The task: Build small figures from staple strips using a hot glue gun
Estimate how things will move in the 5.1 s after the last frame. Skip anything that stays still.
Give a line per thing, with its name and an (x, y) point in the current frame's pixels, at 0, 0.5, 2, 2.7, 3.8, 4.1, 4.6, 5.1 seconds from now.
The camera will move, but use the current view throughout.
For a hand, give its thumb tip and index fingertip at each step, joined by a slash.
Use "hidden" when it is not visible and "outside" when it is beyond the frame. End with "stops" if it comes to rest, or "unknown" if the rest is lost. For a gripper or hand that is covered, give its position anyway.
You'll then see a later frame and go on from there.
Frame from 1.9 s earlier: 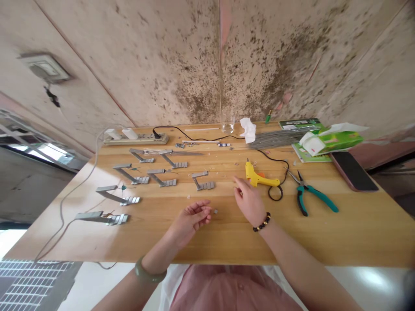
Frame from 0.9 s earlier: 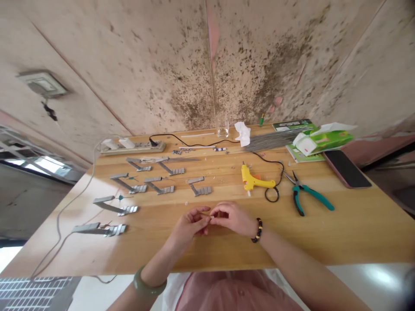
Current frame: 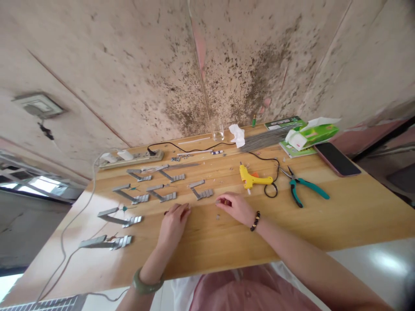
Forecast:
left hand: (189, 210)/(191, 207) (180, 219)/(181, 222) (195, 189)/(198, 179) (196, 189)/(203, 181) (198, 191)/(192, 174) (200, 192)/(195, 176) (199, 196)/(200, 194) (197, 196)/(199, 195)
right hand: (217, 205)/(216, 203) (218, 205)/(216, 204) (212, 197)/(211, 195) (201, 186)/(200, 183) (201, 187)/(200, 179) (213, 184)/(210, 177) (214, 191)/(207, 186) (213, 191)/(207, 189)

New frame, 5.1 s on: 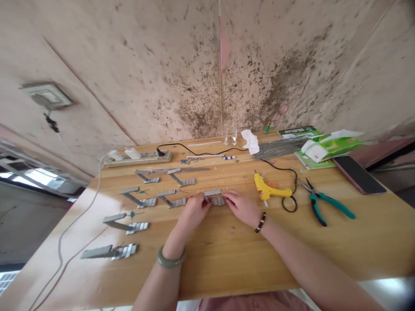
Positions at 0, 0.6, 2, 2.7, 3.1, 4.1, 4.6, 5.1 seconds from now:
bent staple-strip figure: (215, 199) (216, 199) (163, 233) stops
long staple-strip figure: (110, 252) (110, 252) (110, 252) (110, 252) (112, 252) (100, 248) stops
left hand: (209, 203)/(211, 202) (211, 205)/(213, 204) (163, 236)/(164, 232) (142, 268)/(146, 260) (116, 255)/(110, 255) (105, 253)/(105, 248) (59, 265)/(58, 263) (113, 230)/(119, 224)

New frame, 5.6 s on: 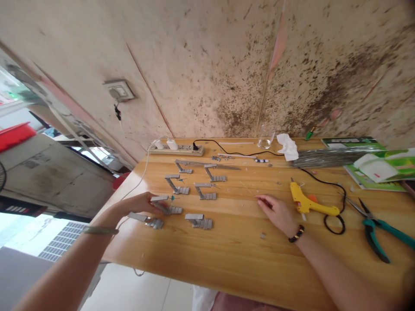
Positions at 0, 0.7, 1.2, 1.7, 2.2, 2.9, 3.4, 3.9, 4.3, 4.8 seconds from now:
staple-strip figure with teal bead: (164, 206) (165, 205) (162, 203) (149, 192) (93, 200) (99, 256) (105, 306) (169, 283) (220, 255) (238, 217)
small staple block: (178, 211) (178, 211) (178, 211) (178, 211) (178, 211) (178, 211) (206, 223) (243, 239) (282, 256) (293, 248)
left hand: (162, 215)/(168, 207) (162, 213)/(168, 207) (161, 211)/(166, 206) (151, 200)/(156, 196) (106, 211)/(110, 204) unknown
right hand: (260, 201)/(255, 199) (260, 201)/(255, 199) (260, 201)/(256, 199) (260, 201)/(256, 199) (260, 201)/(256, 200) (177, 245)/(172, 237) (174, 242)/(175, 239) (232, 266)/(223, 261) (295, 270)/(276, 257) (297, 255)/(293, 241)

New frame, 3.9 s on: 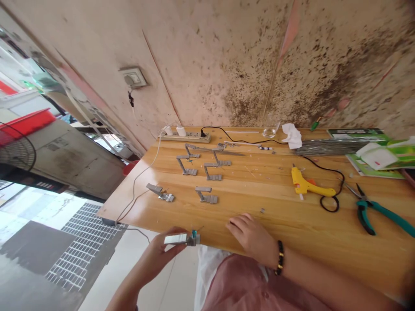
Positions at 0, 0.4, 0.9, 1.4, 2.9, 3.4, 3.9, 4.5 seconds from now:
staple-strip figure with teal bead: (181, 239) (225, 221) (242, 193) (248, 184) (252, 181) stops
small staple block: (244, 211) (277, 225) (288, 220) (269, 193) (267, 203) (265, 202) stops
left hand: (184, 243)/(188, 234) (223, 226)/(226, 225) (239, 199)/(242, 199) (243, 190)/(244, 191) (260, 203)/(262, 206) (257, 203)/(260, 207) stops
right hand: (234, 231)/(226, 227) (288, 235)/(272, 226) (291, 224)/(288, 214) (271, 197)/(267, 194) (270, 204)/(265, 197) (267, 205)/(263, 194) (267, 205)/(264, 192) (265, 204)/(261, 202)

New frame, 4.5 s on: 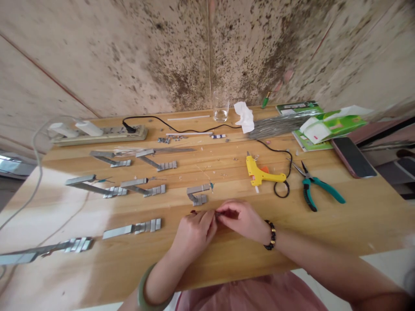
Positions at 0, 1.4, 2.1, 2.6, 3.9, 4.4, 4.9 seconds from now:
left hand: (212, 218)/(214, 222) (211, 217)/(212, 224) (213, 217)/(218, 218) (210, 218)/(213, 224) (212, 219)/(214, 223) (212, 219)/(214, 227) (214, 222)/(215, 232)
right hand: (219, 217)/(214, 215) (217, 219)/(213, 215) (218, 216)/(217, 212) (217, 220)/(217, 215) (219, 220)/(216, 219) (219, 222)/(217, 223) (219, 226)/(222, 228)

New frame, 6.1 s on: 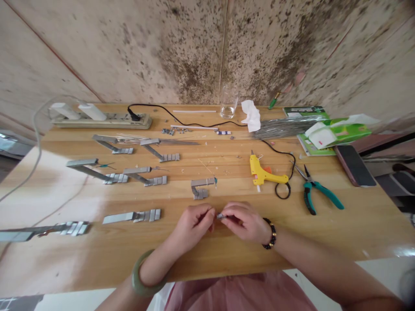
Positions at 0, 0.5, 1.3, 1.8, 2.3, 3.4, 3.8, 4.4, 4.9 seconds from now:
small staple block: (220, 216) (221, 211) (221, 216) (222, 211) (219, 210) (229, 191) (235, 194) stops
left hand: (214, 210)/(210, 229) (215, 214)/(219, 214) (215, 216)/(211, 228) (219, 220)/(221, 217) (216, 213)/(217, 214) (214, 211)/(220, 214) (210, 215)/(218, 209) (216, 215)/(217, 214) (215, 217)/(217, 208)
right hand: (223, 221)/(219, 220) (222, 216)/(220, 217) (223, 221)/(221, 221) (223, 216)/(222, 215) (223, 216)/(216, 212) (231, 195)/(226, 195) (273, 175)/(262, 165) (265, 177)/(259, 162) (254, 176)/(253, 170)

